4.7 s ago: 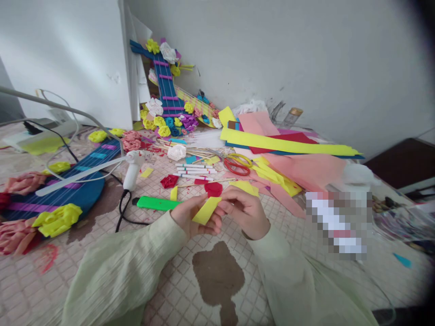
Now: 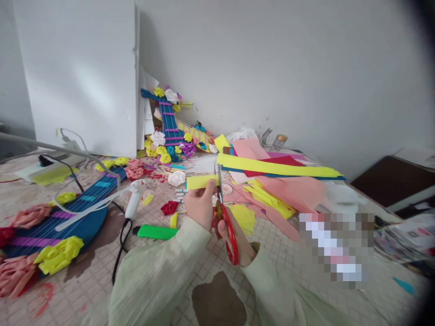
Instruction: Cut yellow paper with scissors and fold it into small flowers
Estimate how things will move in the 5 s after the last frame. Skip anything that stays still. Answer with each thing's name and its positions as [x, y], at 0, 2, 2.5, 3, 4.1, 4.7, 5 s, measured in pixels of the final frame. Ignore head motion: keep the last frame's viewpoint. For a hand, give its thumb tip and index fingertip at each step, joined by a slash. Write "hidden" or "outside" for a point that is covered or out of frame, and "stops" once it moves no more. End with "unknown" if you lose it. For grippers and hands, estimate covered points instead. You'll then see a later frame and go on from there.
small folded yellow paper: [202, 182] [202, 182] [204, 183] [222, 189] [224, 233] [217, 242] [215, 239]
red-handled scissors: [224, 217] [222, 215] [241, 192] [243, 195] stops
left hand: [214, 181]/[214, 184] [212, 182]/[213, 185] [215, 183]/[214, 184] [233, 193]/[233, 193] [229, 243]/[230, 243] [215, 236]/[217, 239] [210, 237]/[216, 235]
right hand: [216, 223]/[216, 214] [219, 222]/[215, 220] [232, 195]/[233, 192] [242, 187]/[243, 182] [220, 222]/[219, 224] [217, 228]/[215, 230] [224, 229]/[218, 230]

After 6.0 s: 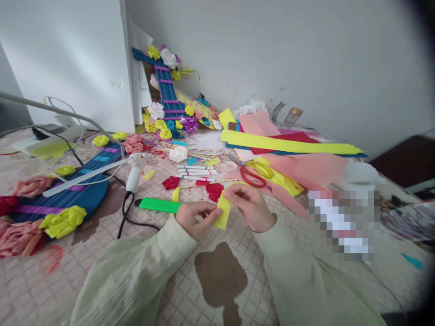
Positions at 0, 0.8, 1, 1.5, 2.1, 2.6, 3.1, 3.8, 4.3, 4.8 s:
small folded yellow paper: [222, 210] [219, 209] [222, 207] [219, 204] [210, 212] [219, 211] [217, 208] [216, 210] [214, 210] [213, 211]
left hand: [220, 212]/[221, 217] [218, 209]/[218, 214] [220, 209]/[221, 216] [220, 211]/[217, 222] [223, 211]/[213, 205] [206, 199]/[208, 197] [214, 212]/[218, 202] [210, 211]/[215, 205] [216, 207]/[215, 218] [215, 204]/[218, 207]
right hand: [226, 195]/[227, 196] [224, 195]/[225, 194] [228, 191]/[228, 192] [235, 191]/[232, 174] [219, 208]/[213, 207] [223, 216]/[218, 197] [224, 213]/[218, 201] [224, 210]/[220, 190] [222, 204]/[220, 201] [222, 205]/[223, 205]

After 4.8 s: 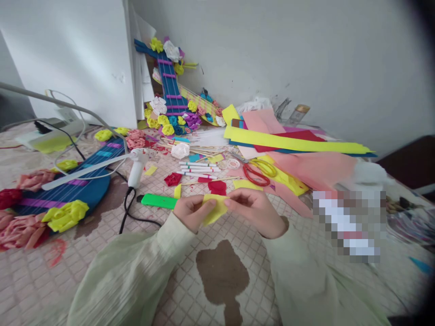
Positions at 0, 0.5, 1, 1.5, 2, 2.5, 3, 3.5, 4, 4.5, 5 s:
small folded yellow paper: [215, 208] [218, 217] [218, 217] [218, 220] [215, 215] [216, 220] [217, 220] [217, 220] [217, 219] [216, 217] [214, 215]
left hand: [218, 201]/[221, 205] [221, 203]/[223, 202] [220, 203]/[223, 205] [222, 209]/[222, 213] [228, 212]/[223, 213] [227, 212]/[224, 213] [226, 213]/[225, 217] [224, 211]/[223, 218] [225, 211]/[220, 222] [222, 208]/[214, 221] [219, 206]/[211, 221]

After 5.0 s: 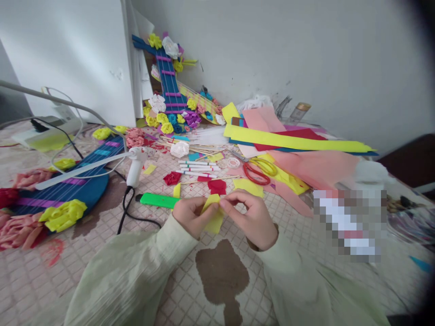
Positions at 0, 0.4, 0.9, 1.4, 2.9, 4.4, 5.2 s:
small folded yellow paper: [213, 215] [213, 213] [211, 211] [217, 213] [221, 222] stops
left hand: [219, 205]/[210, 220] [219, 203]/[209, 217] [217, 201]/[212, 211] [219, 206]/[214, 218] [216, 208]/[222, 205] [219, 210]/[218, 201] [220, 210]/[218, 203]
right hand: [224, 203]/[222, 205] [223, 205]/[222, 207] [223, 204]/[221, 204] [224, 202]/[225, 207] [223, 206]/[226, 214] [228, 195]/[225, 204] [225, 199]/[224, 204]

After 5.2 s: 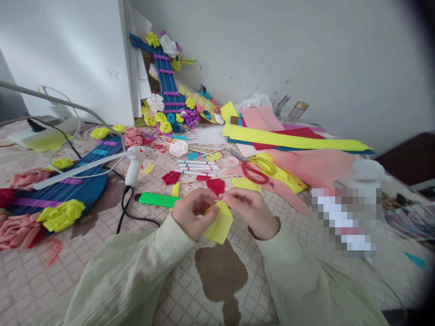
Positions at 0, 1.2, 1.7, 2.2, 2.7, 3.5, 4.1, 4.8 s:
small folded yellow paper: [219, 223] [219, 223] [219, 222] [217, 221] [217, 222] [222, 211] [218, 211] [213, 210]
left hand: [218, 208]/[217, 202] [219, 207]/[215, 200] [219, 206]/[215, 199] [216, 203]/[213, 195] [214, 203]/[213, 196] [223, 211]/[219, 213] [217, 205]/[211, 212] [215, 202]/[213, 213]

